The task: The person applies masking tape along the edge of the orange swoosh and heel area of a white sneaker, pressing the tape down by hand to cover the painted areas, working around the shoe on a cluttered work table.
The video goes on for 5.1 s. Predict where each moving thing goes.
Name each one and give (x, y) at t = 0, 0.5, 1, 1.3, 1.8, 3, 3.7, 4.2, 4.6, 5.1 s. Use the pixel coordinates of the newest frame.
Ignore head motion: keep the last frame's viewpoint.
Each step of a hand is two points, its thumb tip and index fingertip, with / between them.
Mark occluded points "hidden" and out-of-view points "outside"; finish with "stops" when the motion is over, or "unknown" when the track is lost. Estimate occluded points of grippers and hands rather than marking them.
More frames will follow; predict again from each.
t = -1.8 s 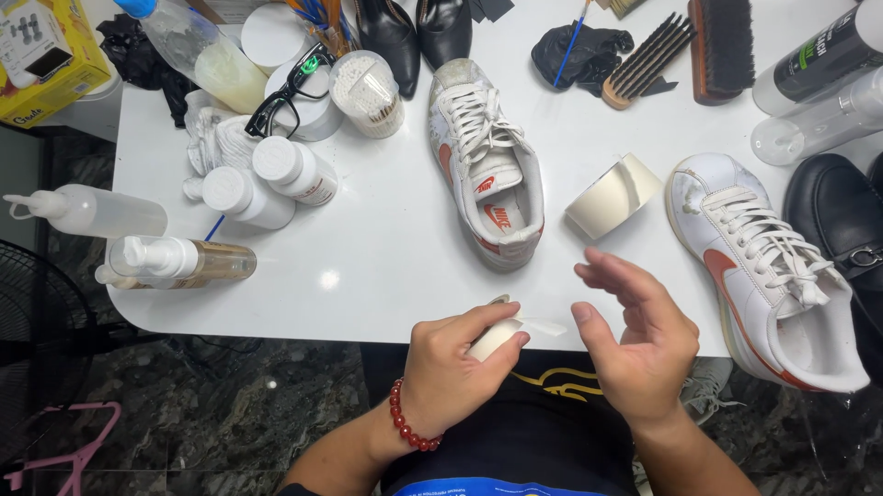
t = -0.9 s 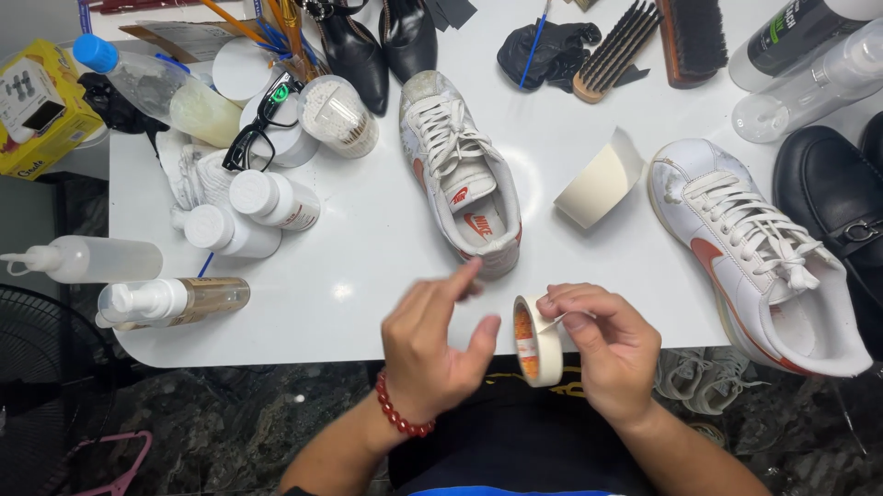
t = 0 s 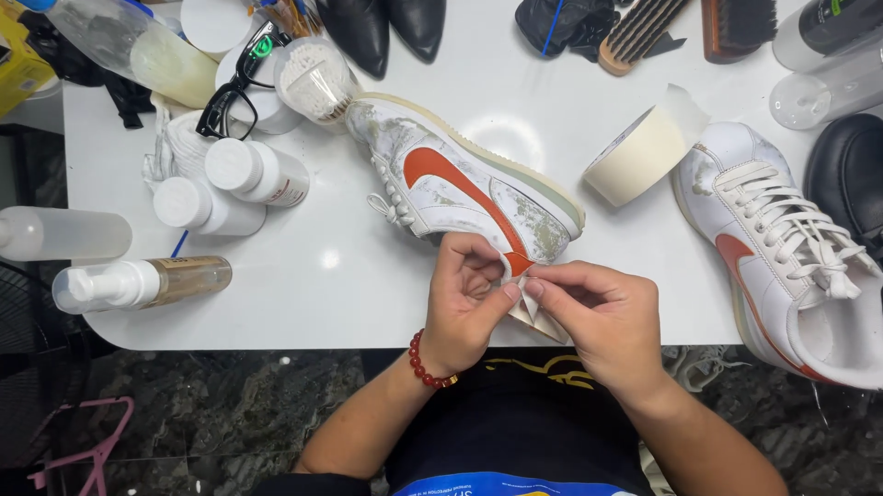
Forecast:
narrow masking tape roll with orange core: (541, 316) (538, 315) (536, 306) (536, 307) (537, 307) (550, 298) stops
left hand: (512, 289)/(493, 251) (513, 293)/(498, 264) (515, 299)/(501, 266) (508, 296)/(500, 271) (511, 293)/(491, 284) (505, 284)/(503, 285) stops
right hand: (537, 289)/(530, 273) (539, 293)/(539, 255) (531, 294)/(531, 240) (530, 294)/(528, 240) (532, 288)/(526, 238) (521, 280)/(521, 234) (519, 270)/(528, 230) (516, 267)/(523, 231) (521, 274)/(531, 234) (522, 273)/(534, 238)

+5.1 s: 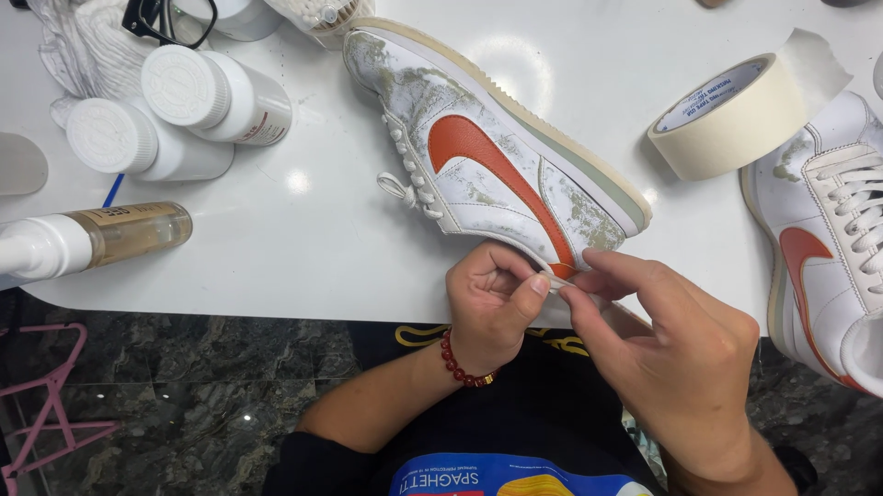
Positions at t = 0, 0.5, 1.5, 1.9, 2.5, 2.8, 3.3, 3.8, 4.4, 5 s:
narrow masking tape roll with orange core: (604, 311) (604, 306) (605, 305) (605, 310) (609, 309) (606, 309) (596, 319) (595, 320) (595, 323) (586, 326)
left hand: (538, 279)/(534, 273) (543, 281)/(538, 277) (546, 277)/(537, 280) (547, 276)/(536, 280) (552, 283)/(539, 284) (550, 282)/(540, 282) (549, 284)/(541, 283) (549, 286)/(539, 285) (554, 286)/(541, 283) (563, 291)/(543, 291)
right hand: (571, 286)/(597, 247) (562, 276)/(582, 231) (562, 271)/(591, 228) (566, 279)/(602, 231) (576, 282)/(600, 233) (576, 285)/(599, 230) (576, 287)/(596, 237) (579, 285)/(603, 233) (581, 282)/(606, 236) (580, 278)/(600, 239)

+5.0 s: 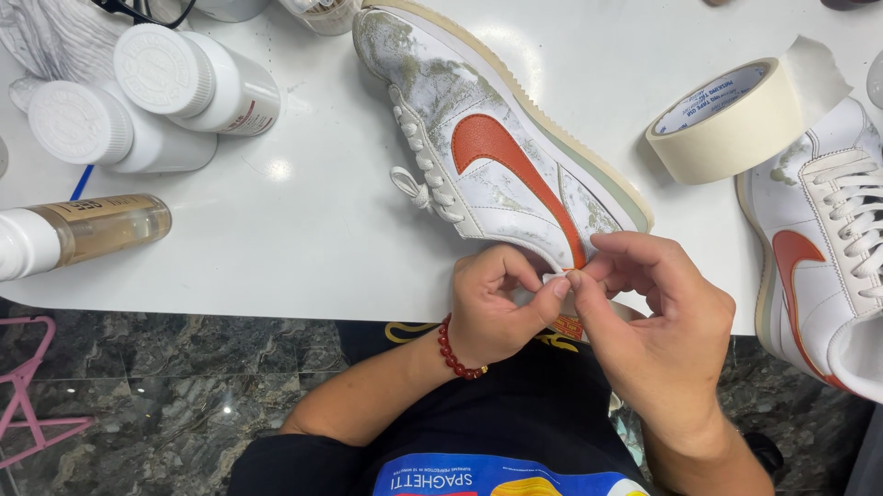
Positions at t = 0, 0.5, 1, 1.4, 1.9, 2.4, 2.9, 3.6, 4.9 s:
narrow masking tape roll with orange core: (585, 324) (585, 321) (588, 326) (581, 347) (600, 328) (594, 343) (593, 327) (620, 320) (610, 317)
left hand: (561, 287)/(540, 287) (552, 274)/(530, 269) (558, 273)/(538, 262) (559, 278)/(539, 261) (555, 274)/(531, 255) (552, 271)/(534, 256) (546, 275)/(527, 256) (538, 275)/(516, 255) (532, 275)/(520, 267)
right hand: (580, 275)/(602, 236) (585, 294)/(606, 245) (577, 285)/(600, 244) (580, 273)/(602, 240) (569, 321)/(596, 283) (589, 327)/(586, 286) (576, 329)/(579, 287) (576, 326)/(585, 284) (570, 322)/(580, 281)

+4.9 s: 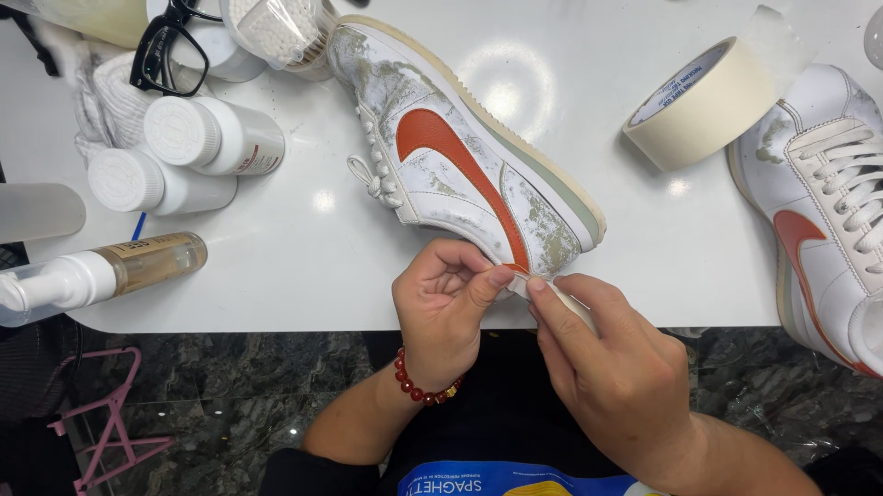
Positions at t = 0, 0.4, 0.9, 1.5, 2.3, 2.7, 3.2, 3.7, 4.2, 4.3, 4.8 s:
white sneaker with orange swoosh: (466, 152) (470, 147) (464, 151) (460, 158) (461, 156) (457, 157) (451, 154) (448, 155) (450, 158) (450, 158) (457, 169)
left hand: (500, 275)/(489, 269) (498, 269)/(488, 263) (489, 267)/(477, 263) (481, 267)/(469, 265) (506, 281)/(476, 269) (503, 279)/(471, 269) (493, 271)/(456, 268) (471, 266)/(438, 264) (463, 265)/(430, 269) (461, 269)/(426, 271) (464, 265)/(461, 187)

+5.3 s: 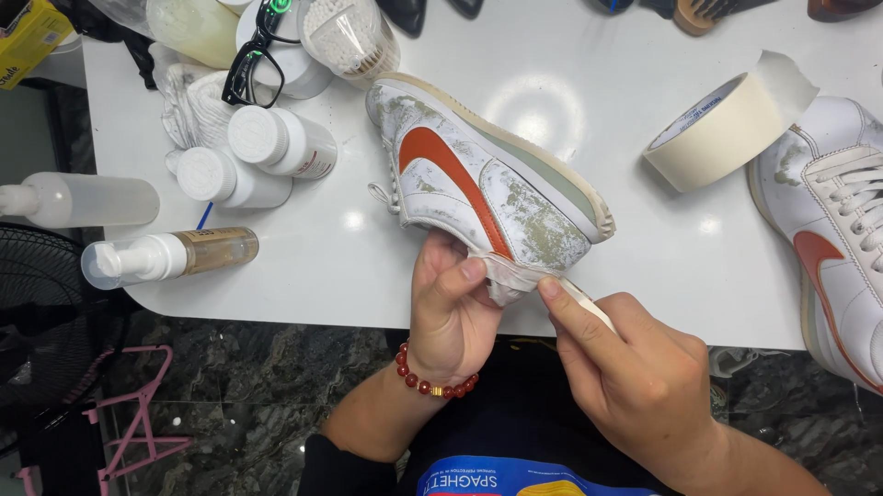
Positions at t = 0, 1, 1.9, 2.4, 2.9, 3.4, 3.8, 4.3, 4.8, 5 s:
white sneaker with orange swoosh: (486, 179) (482, 175) (480, 175) (478, 172) (486, 172) (488, 172) (492, 170) (488, 161) (472, 169) (472, 170)
narrow masking tape roll with orange core: (585, 306) (582, 312) (586, 311) (592, 309) (595, 308) (600, 307) (600, 305) (588, 300) (636, 239) (640, 241)
left hand: (476, 262)/(484, 194) (532, 279)/(471, 185) (524, 277)/(460, 187) (531, 277)/(455, 188) (542, 281)/(465, 183) (543, 274)/(459, 177) (549, 276)/(463, 180) (537, 254)/(449, 158) (496, 262)/(434, 161) (511, 263)/(443, 166)
right hand: (557, 325)/(541, 280) (550, 323)/(543, 277) (557, 301)/(564, 278) (553, 293)/(559, 289) (558, 290)/(570, 282) (563, 294)/(570, 274) (563, 291)/(566, 273) (543, 324)/(553, 314) (623, 233)/(655, 201) (622, 233)/(661, 196)

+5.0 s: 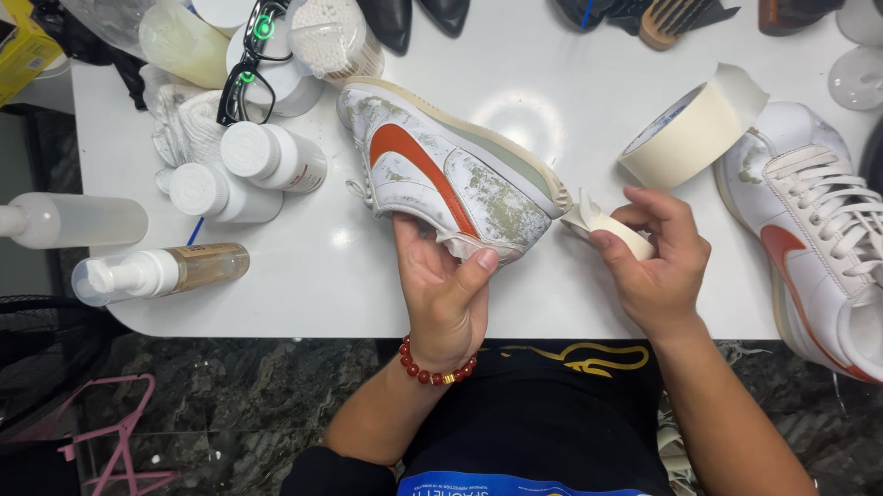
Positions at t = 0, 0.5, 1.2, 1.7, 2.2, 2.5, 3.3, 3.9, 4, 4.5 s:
narrow masking tape roll with orange core: (617, 236) (620, 234) (606, 179) stops
left hand: (489, 256)/(422, 168) (462, 273)/(427, 183) (465, 270)/(464, 244) (472, 268)/(467, 266) (485, 270)/(467, 261) (477, 271)/(468, 268) (485, 271)/(464, 271) (480, 274)/(450, 272) (468, 271)/(438, 268) (482, 284)/(446, 260)
right hand: (597, 228)/(632, 191) (586, 253)/(618, 227) (540, 254)/(558, 194) (535, 253)/(547, 196) (536, 252)/(547, 195) (521, 264)/(546, 198) (516, 269)/(543, 202) (515, 273)/(544, 206) (516, 273)/(543, 207) (522, 270)/(558, 197)

